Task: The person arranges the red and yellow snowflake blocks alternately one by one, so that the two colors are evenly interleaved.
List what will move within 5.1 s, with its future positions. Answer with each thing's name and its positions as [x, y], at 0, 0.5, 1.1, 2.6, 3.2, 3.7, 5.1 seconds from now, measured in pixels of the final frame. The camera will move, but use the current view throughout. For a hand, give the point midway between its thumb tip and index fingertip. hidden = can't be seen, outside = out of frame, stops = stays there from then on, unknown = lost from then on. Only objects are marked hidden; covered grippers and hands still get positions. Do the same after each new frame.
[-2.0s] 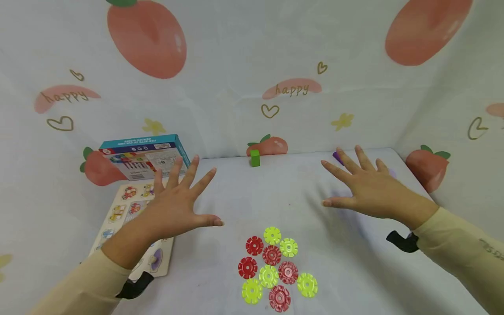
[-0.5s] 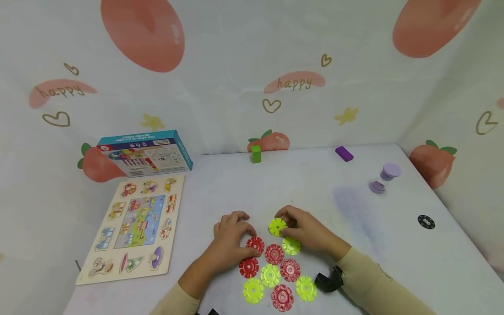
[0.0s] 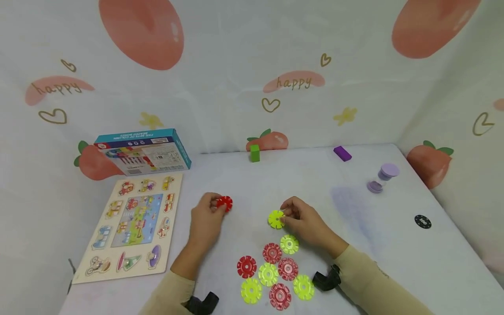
red snowflake block: [224, 204] [213, 189] [205, 189] stops
yellow snowflake block: [276, 220] [272, 216] [243, 185] [218, 188] stops
red snowflake block: [272, 253] [272, 253] [272, 253] [272, 253] [272, 253] [273, 253] [248, 188]
right hand: [279, 216] [272, 215] [244, 195] [217, 204] [230, 191] [267, 242] [251, 196]

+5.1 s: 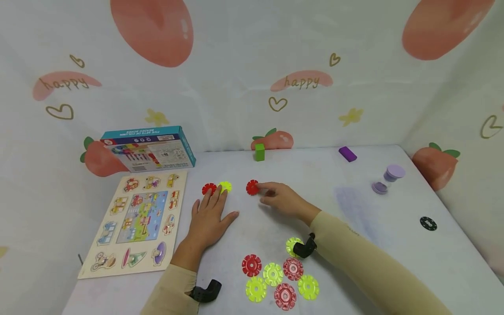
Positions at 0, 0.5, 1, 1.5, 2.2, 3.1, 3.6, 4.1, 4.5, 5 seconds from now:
red snowflake block: [253, 187] [242, 185] stops
right hand: [256, 195] [245, 198] [241, 199] [240, 202] [238, 203] [232, 202] [231, 204] [233, 187] [277, 192] [293, 234]

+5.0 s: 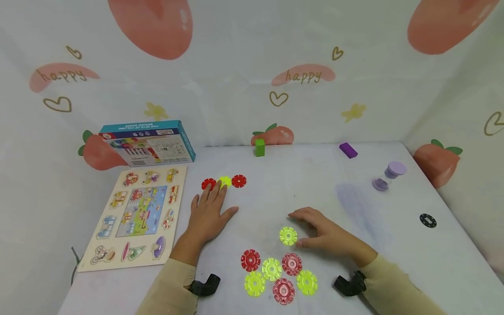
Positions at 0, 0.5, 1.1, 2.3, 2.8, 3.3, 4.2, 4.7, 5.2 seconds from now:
yellow snowflake block: [288, 235] [291, 232] [262, 186] [253, 179] stops
red snowflake block: [291, 264] [291, 264] [291, 264] [291, 264] [291, 264] [291, 264] [294, 263] [281, 202] [272, 176]
right hand: [292, 231] [289, 229] [265, 185] [252, 188] [254, 181] [282, 222] [290, 258] [284, 201] [274, 178]

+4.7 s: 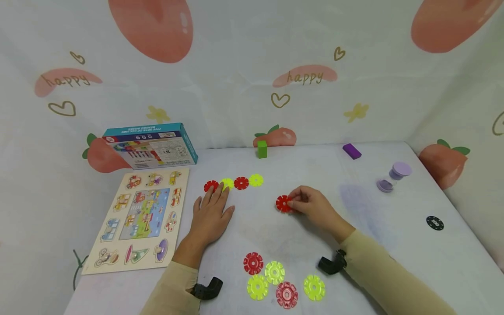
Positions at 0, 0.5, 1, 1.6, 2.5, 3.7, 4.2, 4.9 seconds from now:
red snowflake block: [283, 204] [274, 178] [270, 176] stops
yellow snowflake block: [314, 287] [314, 287] [314, 287] [314, 287] [314, 287] [295, 189] [289, 175] [284, 174]
right hand: [287, 203] [276, 180] [269, 187] [267, 190] [309, 245] [297, 192] [289, 178] [282, 184]

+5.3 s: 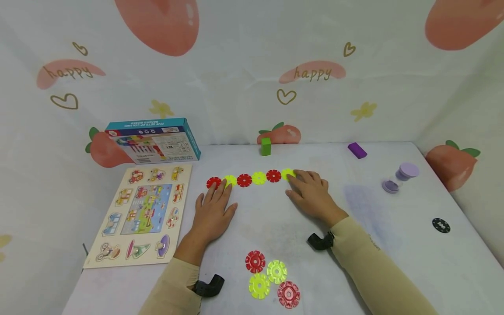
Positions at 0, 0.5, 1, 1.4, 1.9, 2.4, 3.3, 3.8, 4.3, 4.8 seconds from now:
red snowflake block: [255, 262] [255, 262] [255, 262] [255, 262] [259, 254] [304, 176] [303, 171] stops
right hand: [286, 185] [284, 185] [280, 190] [248, 254] [254, 251] [305, 174] [299, 182] [297, 183] [296, 182] [281, 226]

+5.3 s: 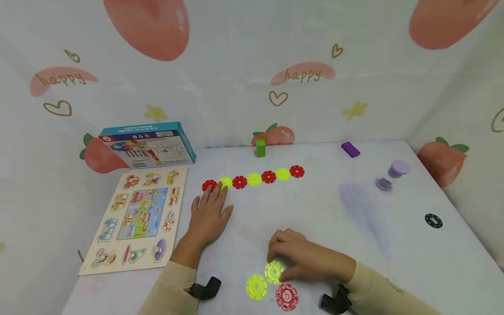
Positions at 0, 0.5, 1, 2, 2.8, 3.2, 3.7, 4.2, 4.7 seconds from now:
yellow snowflake block: [274, 272] [289, 210] [318, 169] [311, 169] stops
red snowflake block: [287, 297] [287, 297] [287, 297] [287, 297] [287, 297] [287, 297] [292, 296] [313, 184] [326, 169]
right hand: [272, 273] [292, 207] [324, 168] [308, 179] [301, 180] [277, 272] [286, 292] [316, 183] [331, 168]

